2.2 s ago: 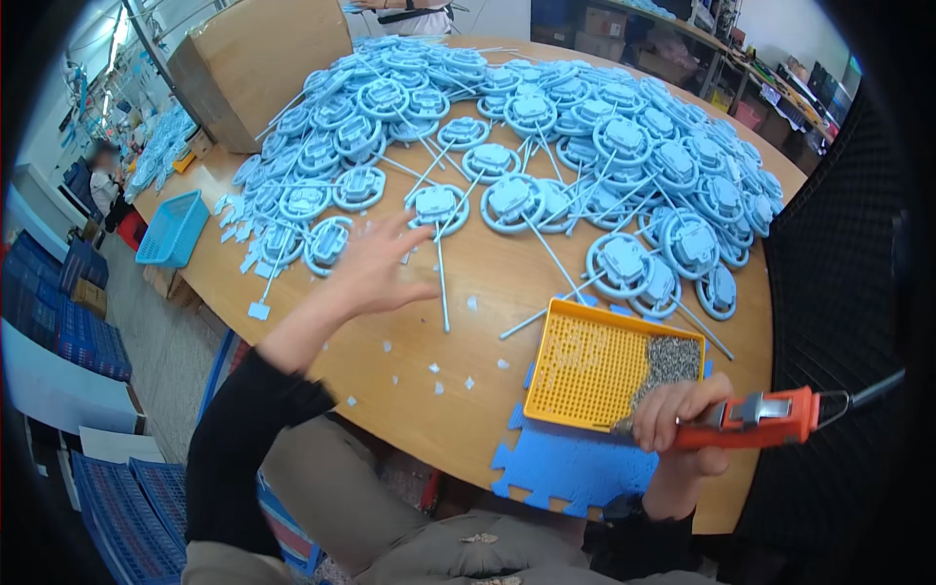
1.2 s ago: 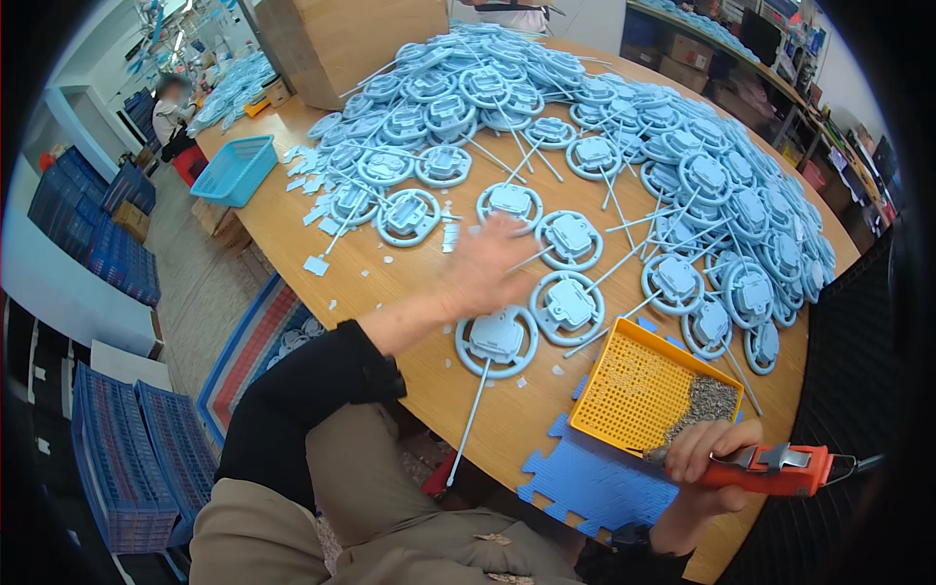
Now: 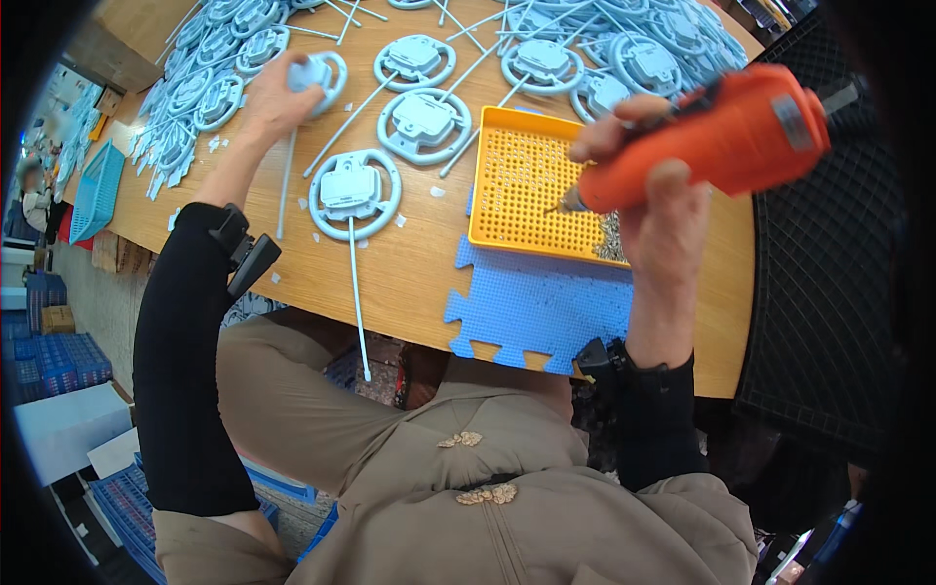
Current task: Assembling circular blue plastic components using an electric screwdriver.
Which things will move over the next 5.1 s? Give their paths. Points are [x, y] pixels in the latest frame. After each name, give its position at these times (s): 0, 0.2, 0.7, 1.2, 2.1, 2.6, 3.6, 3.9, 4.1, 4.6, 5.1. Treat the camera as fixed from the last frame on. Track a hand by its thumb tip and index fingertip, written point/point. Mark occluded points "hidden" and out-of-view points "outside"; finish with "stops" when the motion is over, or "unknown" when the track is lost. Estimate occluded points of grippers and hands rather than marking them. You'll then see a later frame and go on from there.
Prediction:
orange electric screwdriver: [695, 143] [678, 130] [667, 127] [670, 134] [619, 279] [627, 270] [655, 322] [660, 299] [647, 294] [628, 291] [704, 188]
blue plastic wheel with stick: [312, 82] [322, 70] [481, 311] [491, 309] [493, 305] [492, 304] [490, 305] [491, 305] [490, 304] [494, 304] [244, 269]
left hand: [316, 86]/[303, 61] [313, 96]/[318, 39] [462, 348]/[499, 305] [498, 343]/[485, 271] [500, 332]/[489, 265] [499, 337]/[492, 265] [524, 329]/[507, 317] [518, 336]/[500, 271] [517, 333]/[502, 269] [519, 330]/[507, 269] [245, 278]/[228, 237]
right hand: [663, 171]/[628, 106] [610, 131]/[595, 98] [607, 104]/[607, 105] [617, 106]/[604, 106] [657, 290]/[563, 213] [686, 284]/[580, 211] [726, 364]/[603, 260] [742, 375]/[605, 228] [703, 366]/[577, 230] [672, 357]/[566, 235] [755, 222]/[636, 122]

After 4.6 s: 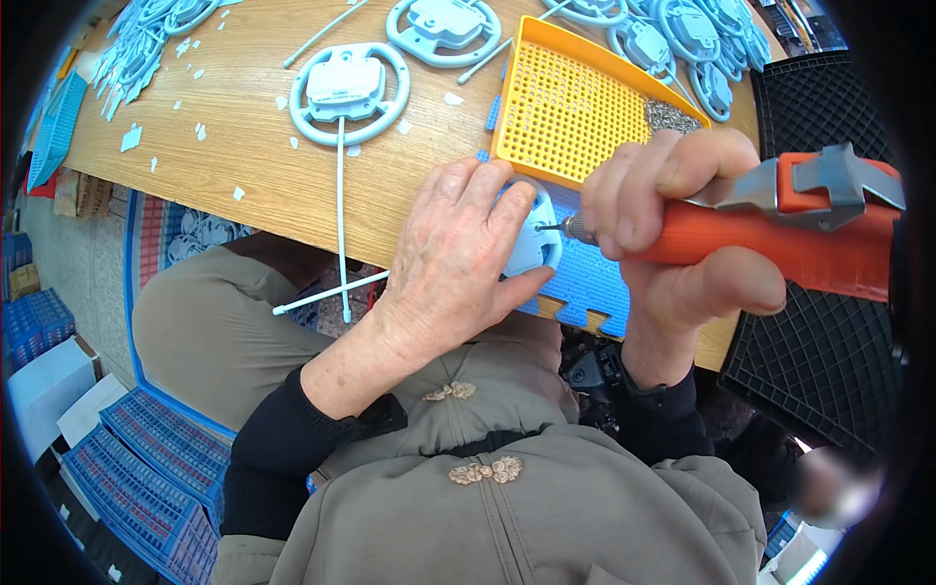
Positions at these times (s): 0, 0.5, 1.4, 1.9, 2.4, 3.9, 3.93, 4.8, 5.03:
orange electric screwdriver: [746, 230] [797, 146] [734, 105] [765, 200] [754, 202] [778, 116] [784, 123] [748, 287] [753, 290]
blue plastic wheel with stick: [506, 234] [197, 178] hidden hidden hidden hidden hidden hidden hidden
blue plastic wheel with stick: [350, 92] [350, 92] [359, 145] [495, 233] [494, 234] [231, 118] stops
blue plastic wheel with stick: [443, 28] [443, 28] [443, 28] [443, 28] [443, 28] [432, 211] [436, 219] stops
left hand: [531, 267]/[531, 193] [197, 191]/[181, 137] [350, 207]/[361, 87] [505, 282]/[511, 186] [506, 275]/[509, 192] [452, 229]/[435, 175] [459, 233]/[444, 179] [463, 261]/[458, 246] [454, 263]/[456, 250]
right hand: [795, 315]/[657, 151] [841, 196]/[732, 59] [743, 130]/[627, 74] [841, 317]/[721, 115] [752, 337]/[626, 141] [799, 132]/[682, 35] [817, 154]/[695, 36] [821, 417]/[705, 165] [827, 415]/[705, 163]

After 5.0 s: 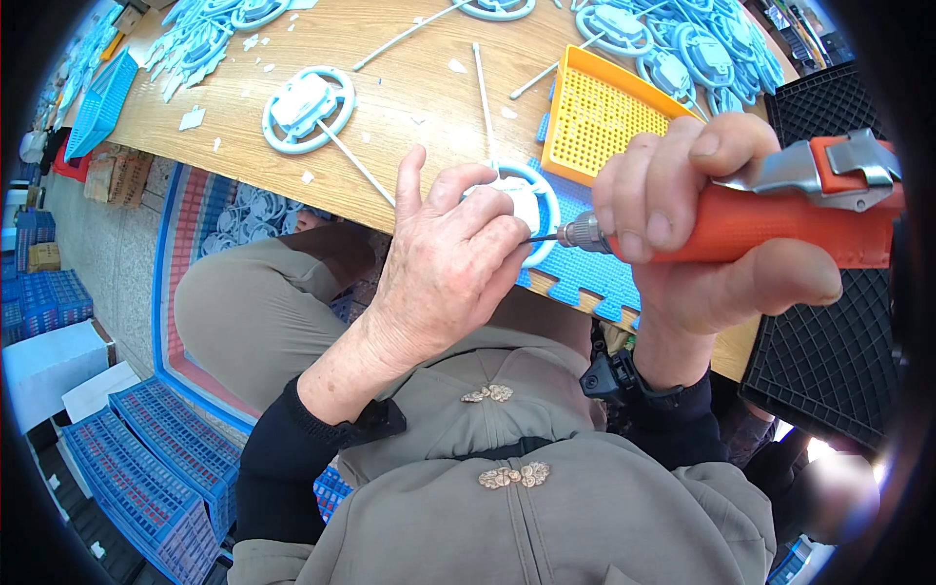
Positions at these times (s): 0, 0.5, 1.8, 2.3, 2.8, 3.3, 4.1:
orange electric screwdriver: [753, 216] [760, 233] [709, 204] [767, 171] [813, 172] [833, 209] [835, 207]
blue plastic wheel with stick: [309, 110] [309, 110] [309, 110] [309, 110] [220, 196] hidden hidden
blue plastic wheel with stick: [505, 214] [504, 214] [499, 216] [457, 167] [208, 197] hidden hidden
left hand: [514, 250]/[519, 236] [513, 258]/[522, 241] [519, 252]/[508, 183] [480, 197]/[452, 133] [231, 221]/[215, 171] outside outside
right hand: [835, 325]/[708, 131] [835, 369]/[763, 184] [661, 268]/[577, 153] [816, 203]/[691, 102] [811, 182]/[763, 133] [827, 224]/[787, 166] [829, 219]/[787, 165]

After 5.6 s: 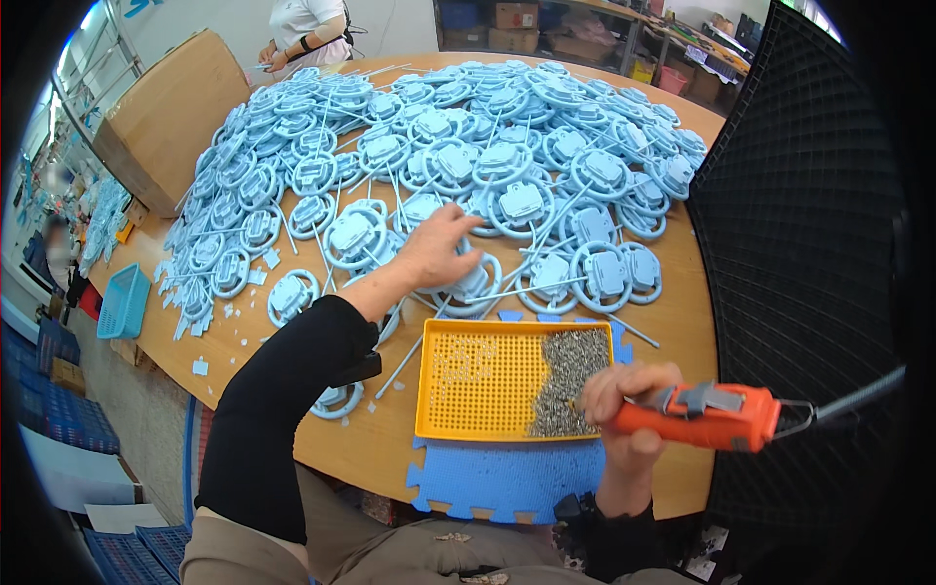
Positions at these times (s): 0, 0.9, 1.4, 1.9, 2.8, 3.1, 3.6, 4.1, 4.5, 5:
orange electric screwdriver: [692, 415] [569, 340] [557, 339] [554, 443] [465, 489] [493, 472] [493, 380] [489, 380] [474, 467] [436, 508]
blue plastic wheel with stick: [333, 392] [333, 392] [333, 392] [333, 392] [333, 392] [333, 392] [333, 392] [328, 399] [424, 468] [425, 468]
blue plastic wheel with stick: hidden [385, 436] [384, 426] [433, 470] [431, 470] [388, 478] hidden hidden hidden hidden
left hand: [473, 251]/[480, 224] [323, 511]/[335, 506] [400, 445]/[365, 408] [447, 490]/[434, 443] [446, 485]/[439, 444] [398, 497]/[380, 455] [278, 463]/[258, 424] [348, 411]/[321, 372] [453, 495]/[434, 445] [452, 490]/[433, 444]
right hand: [645, 457]/[631, 375] [524, 346]/[522, 315] [519, 337]/[518, 316] [567, 462]/[502, 393] [417, 510]/[420, 456] [495, 493]/[448, 431] [472, 393]/[454, 350] [473, 391]/[455, 356] [538, 523]/[442, 433] [424, 537]/[424, 460]

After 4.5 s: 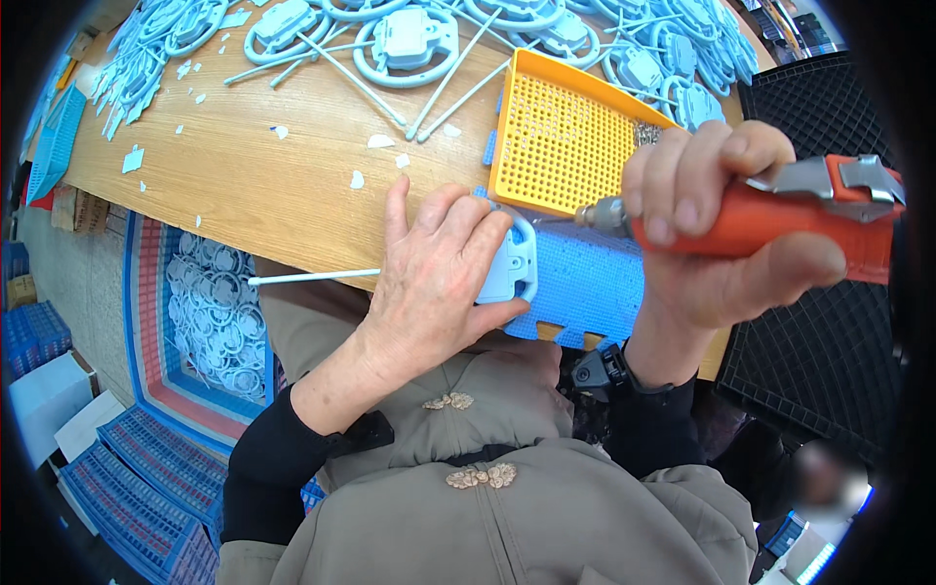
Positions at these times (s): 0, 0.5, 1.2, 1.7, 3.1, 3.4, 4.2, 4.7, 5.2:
orange electric screwdriver: [760, 215] [722, 286] [673, 213] [826, 280] [805, 264] [800, 259] [819, 244] [774, 122] [730, 74]
blue plastic wheel with stick: hidden hidden hidden [699, 86] [699, 86] [699, 86] [567, 2] [647, 42] [468, 261]
left hand: [509, 306]/[507, 223] [507, 299]/[508, 220] [510, 285]/[504, 215] [399, 364]/[392, 276] [616, 69]/[661, 49] [549, 23]/[606, 18] outside [286, 27]/[325, 15] [332, 263]/[330, 232]
right hand: [833, 308]/[743, 142] [735, 346]/[620, 208] [518, 336]/[523, 230] [796, 260]/[797, 228] [778, 236]/[792, 225] [773, 233]/[785, 222] [800, 233]/[801, 205] [728, 91]/[714, 62] [698, 30]/[681, 33]

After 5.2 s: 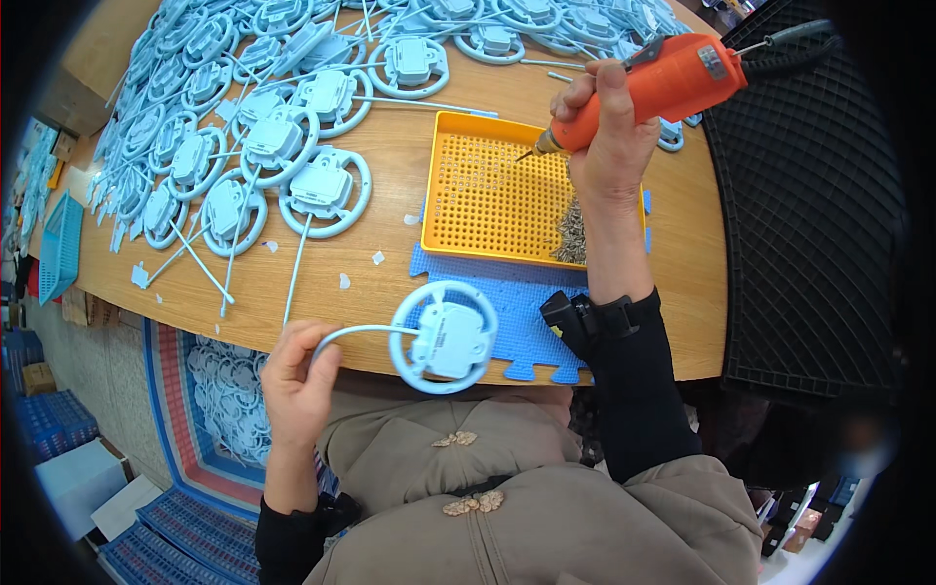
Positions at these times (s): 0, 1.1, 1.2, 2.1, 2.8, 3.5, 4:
orange electric screwdriver: [646, 97] [639, 290] [640, 306] [643, 108] [641, 110] [630, 302] [620, 299]
blue plastic wheel with stick: [443, 336] [464, 323] [465, 324] [259, 339] [244, 345] hidden hidden
blue plastic wheel with stick: [325, 192] [325, 192] [325, 192] [325, 192] [342, 220] [458, 320] [458, 318]
left hand: [336, 353]/[329, 327] [478, 343]/[453, 285] [481, 345]/[454, 285] [328, 327]/[277, 258] [354, 250]/[329, 202] [467, 347]/[469, 300] [467, 350]/[471, 300]
right hand: [603, 66]/[593, 69] [654, 333]/[566, 233] [629, 348]/[560, 249] [609, 91]/[587, 82] [614, 90]/[587, 88] [634, 343]/[545, 239] [616, 344]/[532, 251]

